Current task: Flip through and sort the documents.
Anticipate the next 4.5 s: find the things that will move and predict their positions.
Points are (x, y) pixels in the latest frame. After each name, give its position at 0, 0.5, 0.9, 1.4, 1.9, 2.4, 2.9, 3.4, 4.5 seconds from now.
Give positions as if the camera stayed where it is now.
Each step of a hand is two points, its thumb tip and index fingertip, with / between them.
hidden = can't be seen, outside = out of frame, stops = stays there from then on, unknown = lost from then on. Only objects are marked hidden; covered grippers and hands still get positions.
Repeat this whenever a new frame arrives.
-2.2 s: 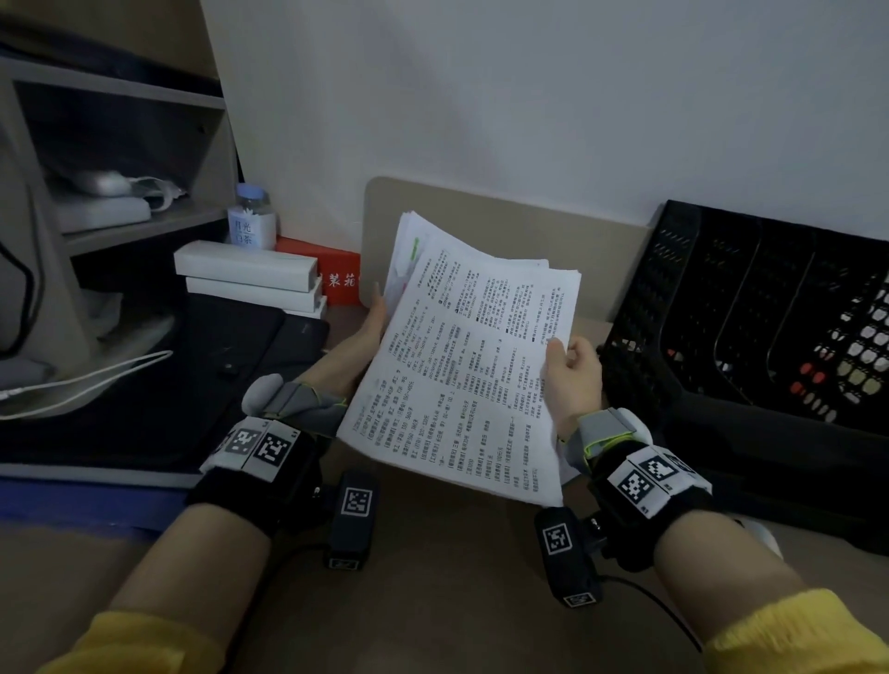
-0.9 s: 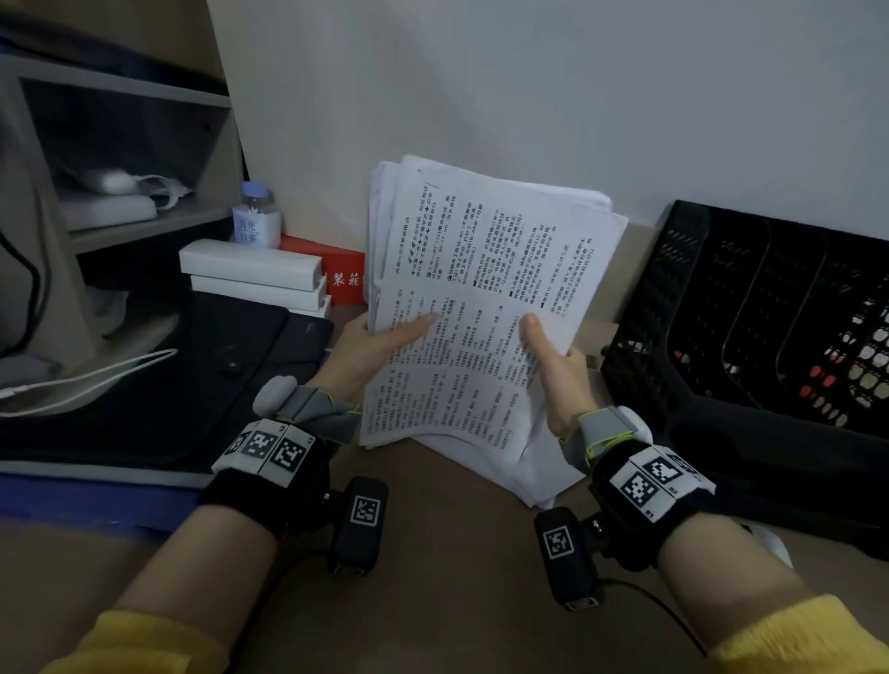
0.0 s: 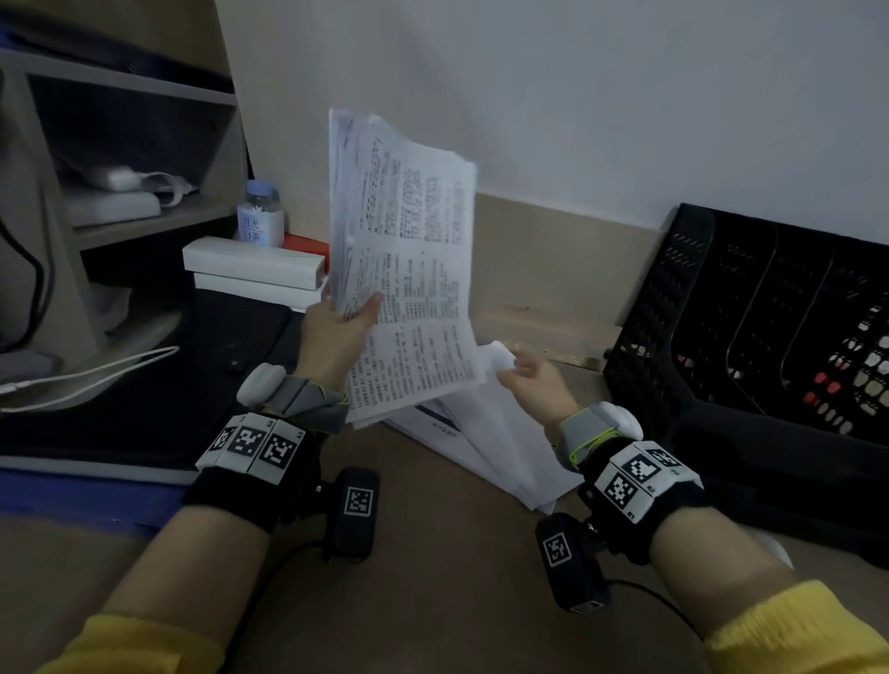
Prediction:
thick stack of printed documents: (403, 271) (400, 270) (402, 267) (398, 264) (392, 248) (398, 301) (389, 307) (404, 320) (465, 307)
sheets with dense printed text: (411, 274) (409, 273) (410, 269) (408, 265) (403, 251) (407, 303) (389, 286) (395, 271) hidden
faintly printed form sheets: (503, 424) (509, 412) (512, 410) (505, 398) (514, 336) (566, 267) (499, 322) (479, 349) (506, 298)
left hand: (381, 292)/(369, 282) (378, 292)/(365, 283) (381, 290)/(367, 282) (377, 288)/(366, 280) (370, 272)/(357, 272) (377, 314)/(368, 313) (397, 326)/(385, 323) (400, 314)/(402, 332) (431, 321)/(430, 314)
right hand: (493, 365)/(510, 357) (449, 431)/(484, 399) (458, 439)/(473, 399) (496, 420)/(490, 385) (546, 387)/(546, 370) (596, 334)/(619, 301) (552, 352)/(559, 326) (546, 360)/(534, 374) (547, 339)/(567, 305)

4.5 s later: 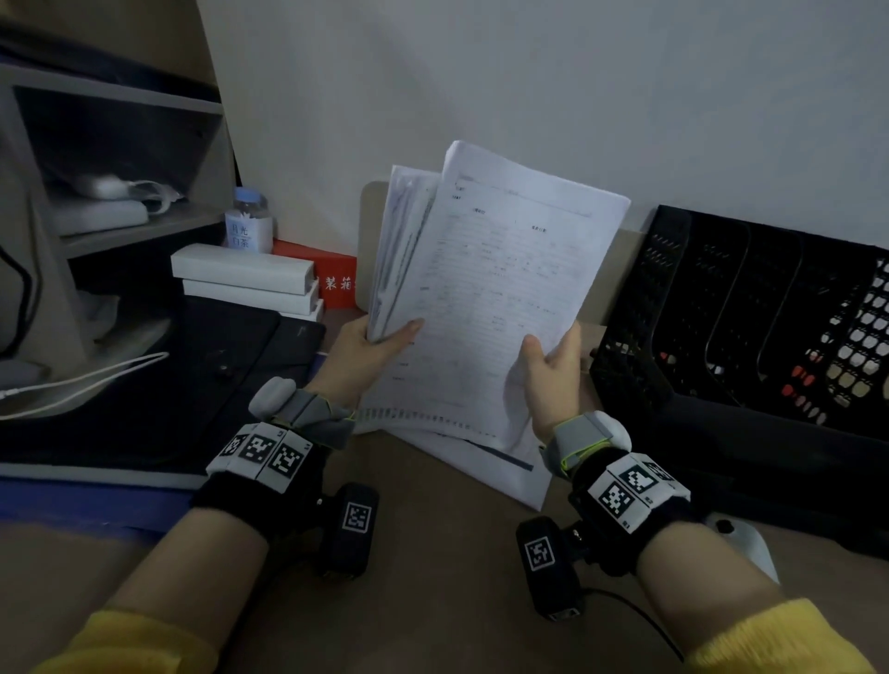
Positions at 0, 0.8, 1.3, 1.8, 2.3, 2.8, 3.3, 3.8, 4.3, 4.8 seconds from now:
thick stack of printed documents: (451, 308) (458, 306) (460, 309) (451, 324) (424, 361) (423, 363) (408, 349) (405, 350) (403, 336) (412, 378)
faintly printed form sheets: (489, 299) (468, 311) (468, 314) (458, 328) (432, 366) (431, 368) (415, 355) (412, 356) hidden hidden
grid table sheets with dark stripe: (493, 461) (493, 461) (493, 461) (493, 461) (493, 461) (513, 423) (521, 371) (527, 308) (423, 335) (433, 364)
left hand: (418, 323)/(417, 316) (410, 319)/(408, 319) (406, 316)/(407, 315) (412, 343)/(411, 337) (401, 360)/(389, 358) (397, 364)/(385, 364) (376, 347)/(364, 348) (375, 348)/(360, 349) (386, 313)/(380, 337) (386, 322)/(386, 366)
right hand: (531, 338)/(550, 305) (541, 319)/(528, 313) (508, 333)/(505, 321) (504, 339)/(500, 333) (559, 405)/(575, 405) (547, 411)/(559, 414) (585, 380)/(584, 391) (618, 356)/(608, 362) (474, 395)/(484, 381) (465, 422)/(469, 407)

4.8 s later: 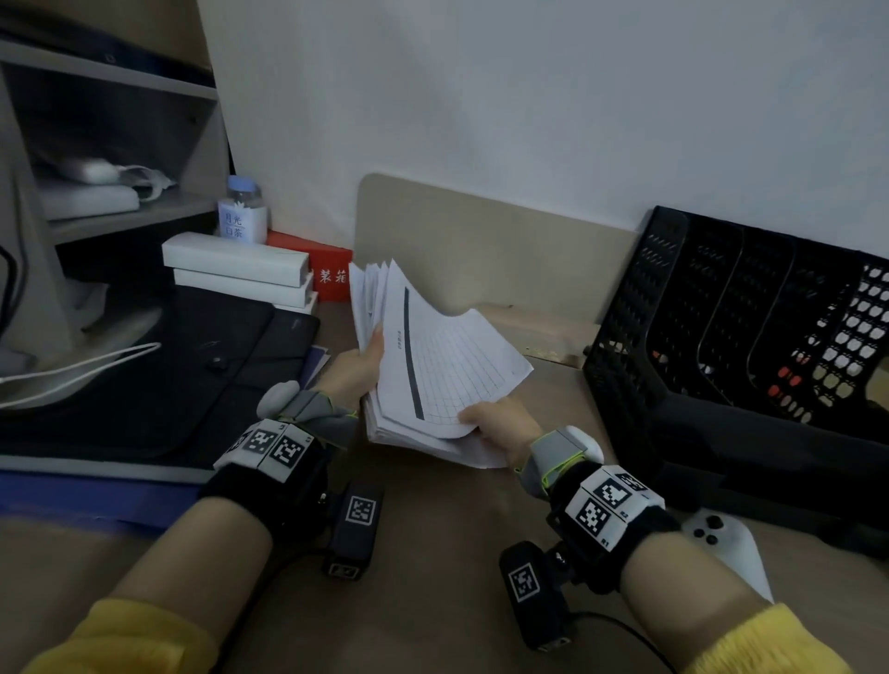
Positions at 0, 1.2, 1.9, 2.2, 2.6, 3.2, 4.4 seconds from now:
thick stack of printed documents: (410, 372) (466, 313) (464, 310) (471, 316) (471, 317) (403, 343) (372, 371)
grid table sheets with dark stripe: (444, 359) (499, 319) (479, 325) (477, 323) (476, 322) (407, 352) (367, 386)
left hand: (384, 316)/(382, 360) (434, 324)/(440, 330) (410, 304)/(406, 293) (417, 300)/(408, 287) (424, 347)/(422, 337) (360, 344)/(359, 346) (313, 365)/(319, 373)
right hand: (462, 418)/(466, 402) (535, 358)/(546, 338) (523, 345)/(545, 326) (509, 351)/(518, 337) (500, 368)/(501, 359) (466, 374)/(467, 344) (438, 409)/(434, 400)

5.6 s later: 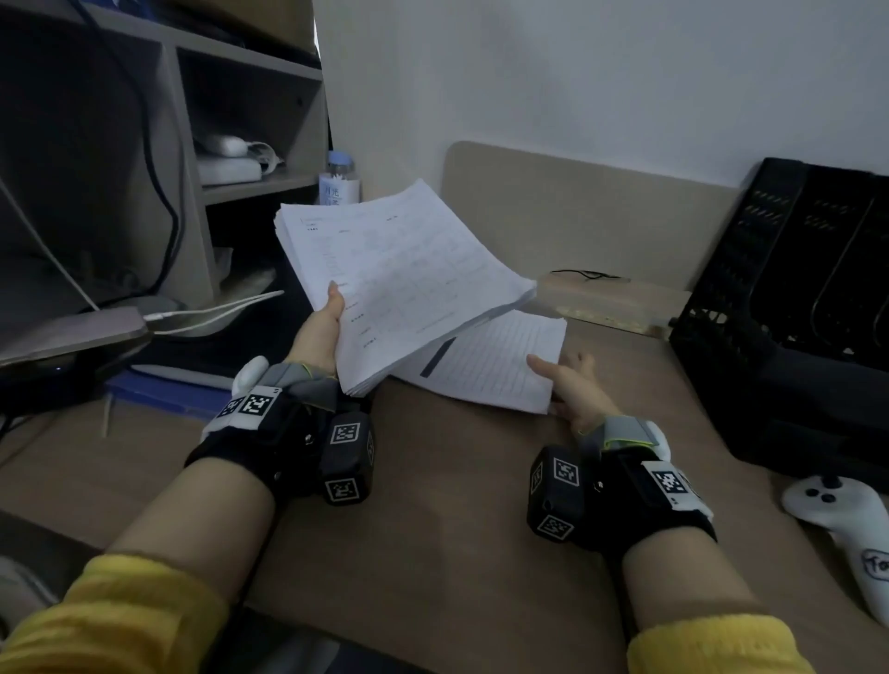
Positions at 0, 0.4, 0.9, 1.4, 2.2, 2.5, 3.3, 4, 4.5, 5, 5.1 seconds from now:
thick stack of printed documents: (400, 278) (397, 283) (399, 287) (401, 288) (434, 323) (432, 322) (443, 318) (395, 313) (407, 276) (409, 284) (408, 284)
sheets with dense printed text: hidden hidden hidden hidden hidden hidden hidden (374, 311) (412, 274) (414, 282) (414, 282)
faintly printed form sheets: (406, 275) (402, 280) (404, 284) (405, 285) (439, 323) (437, 322) (460, 317) (478, 316) (565, 302) (492, 358) (489, 359)
grid table sheets with dark stripe: (489, 359) (489, 360) (482, 362) (479, 361) (466, 386) stops
left hand: (341, 282)/(370, 296) (344, 285)/(374, 301) (346, 287)/(373, 310) (347, 285)/(371, 311) (383, 296)/(390, 314) (381, 296)/(391, 313) (377, 282)/(393, 308) (355, 288)/(367, 308) (337, 277)/(370, 299) (341, 284)/(369, 306) (340, 283)/(368, 307)
right hand: (527, 362)/(563, 350) (538, 375)/(558, 356) (534, 386)/(527, 345) (493, 399)/(538, 349) (506, 359)/(517, 324) (514, 357)/(516, 321) (526, 361)/(517, 363) (540, 364)/(540, 359) (595, 359)/(586, 362) (539, 379)/(539, 364) (534, 373)/(532, 362)

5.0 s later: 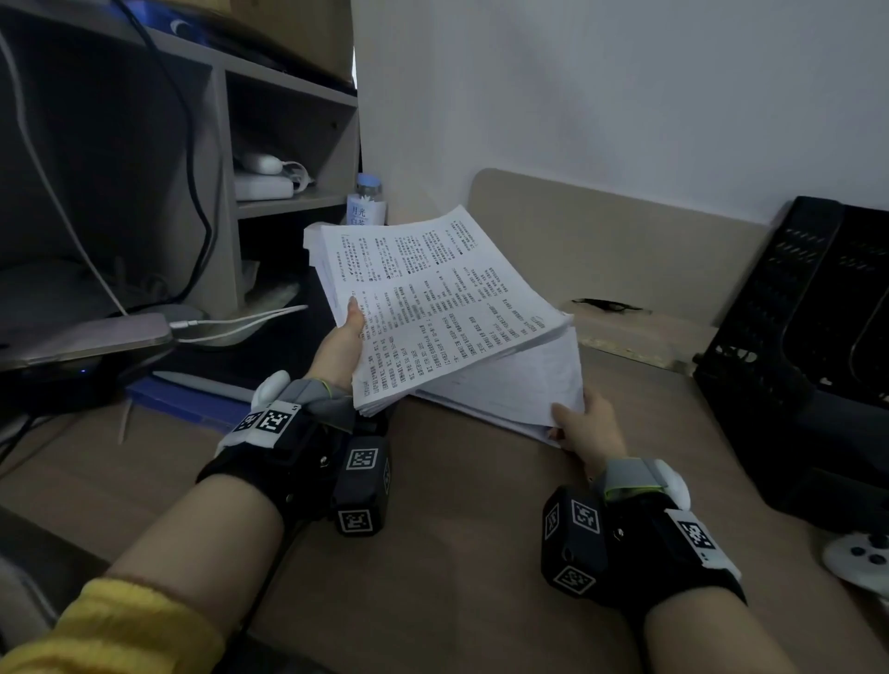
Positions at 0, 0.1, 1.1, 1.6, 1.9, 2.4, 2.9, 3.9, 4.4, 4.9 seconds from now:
thick stack of printed documents: (431, 303) (430, 303) (441, 317) (449, 320) (487, 320) (513, 363) (509, 360) (524, 357) (523, 356) (500, 354)
sheets with dense printed text: (436, 302) (436, 302) (445, 314) (454, 319) (492, 318) (518, 362) (512, 359) (539, 352) (546, 349) (515, 348)
faintly printed form sheets: (511, 382) (508, 384) (514, 393) (526, 406) (526, 406) hidden hidden hidden hidden hidden
left hand: (363, 300)/(390, 323) (363, 298)/(389, 324) (374, 299)/(395, 323) (383, 301)/(404, 325) (421, 295)/(440, 323) (462, 322)/(466, 347) (458, 323)/(461, 348) (466, 319)/(472, 343) (459, 309)/(472, 342) (440, 309)/(452, 338)
right hand: (559, 407)/(559, 391) (554, 401)/(552, 389) (510, 406)/(557, 380) (600, 379)/(576, 382) (646, 382)/(606, 382) (620, 393)/(605, 389) (588, 416)/(576, 392) (621, 408)/(619, 422) (626, 411)/(626, 424) (611, 403)/(612, 397)

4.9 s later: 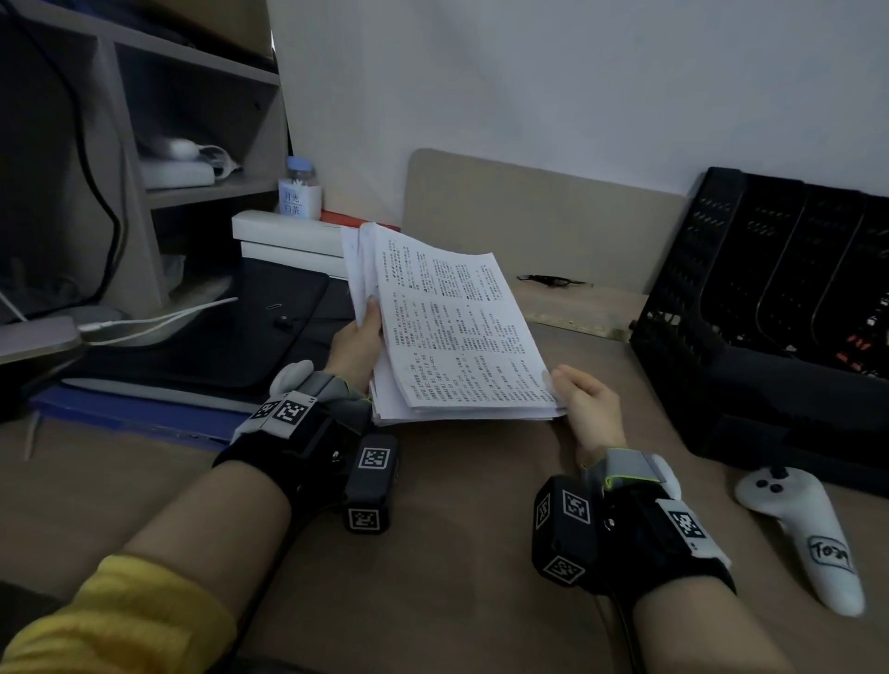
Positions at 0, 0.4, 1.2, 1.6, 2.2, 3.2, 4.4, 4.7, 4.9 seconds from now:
thick stack of printed documents: (442, 333) (438, 330) (440, 328) (428, 333) (422, 337) (440, 332) (436, 326) (431, 324) (440, 321)
sheets with dense printed text: (456, 327) (451, 323) (451, 321) (479, 315) (505, 306) (481, 322) (473, 316) (520, 313) (573, 318)
right hand: (549, 372)/(550, 367) (545, 370)/(548, 356) (538, 377)/(546, 370) (575, 383)/(571, 373) (596, 389)/(588, 382) (580, 383)/(579, 389) (584, 365)/(568, 372) (625, 386)/(619, 384) (661, 397)/(637, 405)

